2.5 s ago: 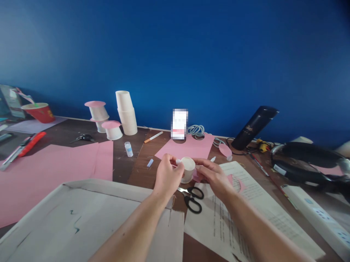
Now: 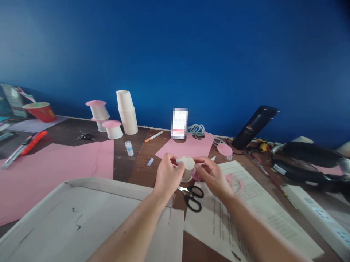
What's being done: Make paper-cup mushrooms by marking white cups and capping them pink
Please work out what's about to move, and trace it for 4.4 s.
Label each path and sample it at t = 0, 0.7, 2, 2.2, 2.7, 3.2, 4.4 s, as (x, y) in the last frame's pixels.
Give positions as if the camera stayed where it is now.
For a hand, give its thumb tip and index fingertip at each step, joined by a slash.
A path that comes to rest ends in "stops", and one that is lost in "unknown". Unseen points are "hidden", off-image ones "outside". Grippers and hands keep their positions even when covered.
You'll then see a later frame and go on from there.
white glue stick: (177, 161) (180, 156) hidden hidden hidden (195, 167) (197, 171)
left hand: (181, 163)/(178, 160) (184, 158)/(182, 156) (194, 169)/(198, 168) (195, 169)/(198, 168) (194, 167)/(197, 166) (194, 169)/(198, 167) (195, 171)/(199, 170)
right hand: (196, 165)/(192, 160) (207, 158)/(205, 153) (197, 166)/(195, 171) (197, 165)/(196, 172) (197, 164)/(193, 170) (197, 166)/(193, 170) (198, 168)/(197, 178)

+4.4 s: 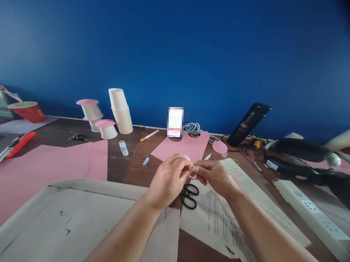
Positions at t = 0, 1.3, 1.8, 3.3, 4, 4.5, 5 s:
white glue stick: (191, 169) (178, 159) (177, 159) (176, 160) (176, 161) (177, 161) (178, 158)
left hand: (189, 169)/(193, 168) (180, 161)/(178, 159) (179, 161)/(178, 159) (178, 161)/(177, 159) (179, 161)/(176, 159) (180, 162)/(177, 160) (179, 159)/(181, 155)
right hand: (192, 167)/(191, 176) (194, 165)/(195, 169) (193, 167)/(195, 170) (188, 163)/(183, 159) (185, 170)/(184, 157) (181, 168)/(188, 158) (184, 171)/(186, 153)

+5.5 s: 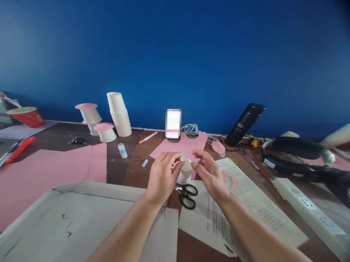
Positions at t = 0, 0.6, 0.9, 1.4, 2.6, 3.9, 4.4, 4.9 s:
left hand: (183, 162)/(185, 157) (187, 167)/(191, 162) (188, 169)/(192, 165) (188, 167)/(192, 164) (181, 163)/(181, 159) (183, 164)/(182, 161) stops
right hand: (193, 162)/(192, 153) (191, 164)/(187, 164) (191, 163)/(187, 165) (190, 162)/(186, 165) (191, 172)/(183, 161) (191, 169)/(180, 162) (191, 167)/(183, 162) (191, 165)/(184, 161)

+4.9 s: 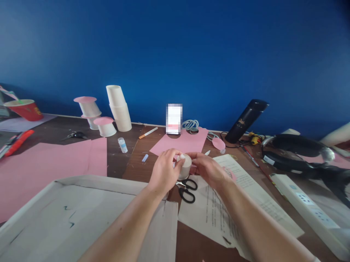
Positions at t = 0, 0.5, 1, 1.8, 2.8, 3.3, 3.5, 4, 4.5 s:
white glue stick: (180, 158) (180, 158) (180, 158) (180, 158) (180, 158) (178, 158) (178, 157) (164, 150) (175, 155)
left hand: (183, 159)/(182, 157) (182, 159)/(183, 156) (182, 160)/(183, 156) (182, 161)/(183, 157) (182, 160)/(182, 156) (180, 158)/(179, 156) (179, 158)/(178, 155) (170, 147)/(167, 148) (178, 156)/(177, 152)
right hand: (191, 160)/(184, 156) (193, 156)/(195, 151) (192, 167)/(197, 167) (187, 167)/(189, 181) (192, 168)/(191, 171) (192, 163)/(191, 168) (191, 161)/(190, 168) (192, 155)/(192, 160) (186, 167)/(188, 169)

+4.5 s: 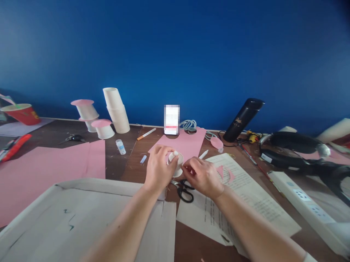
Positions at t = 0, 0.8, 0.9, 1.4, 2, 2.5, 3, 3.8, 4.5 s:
white glue stick: (173, 156) (179, 159) (180, 159) (184, 161) (186, 163) (183, 163) (185, 164) (183, 164) (173, 154)
left hand: (176, 156)/(175, 152) (184, 157)/(187, 152) (185, 158)/(188, 152) (187, 161)/(193, 154) (189, 164)/(193, 160) (188, 164)/(194, 156) (189, 165)/(197, 160) (190, 163)/(197, 161) (178, 154)/(178, 151)
right hand: (184, 167)/(186, 170) (190, 157)/(186, 157) (190, 158)/(186, 157) (191, 160)/(189, 160) (190, 161)/(192, 166) (191, 160)/(192, 165) (191, 162)/(190, 169) (191, 160)/(191, 169) (187, 164)/(191, 170)

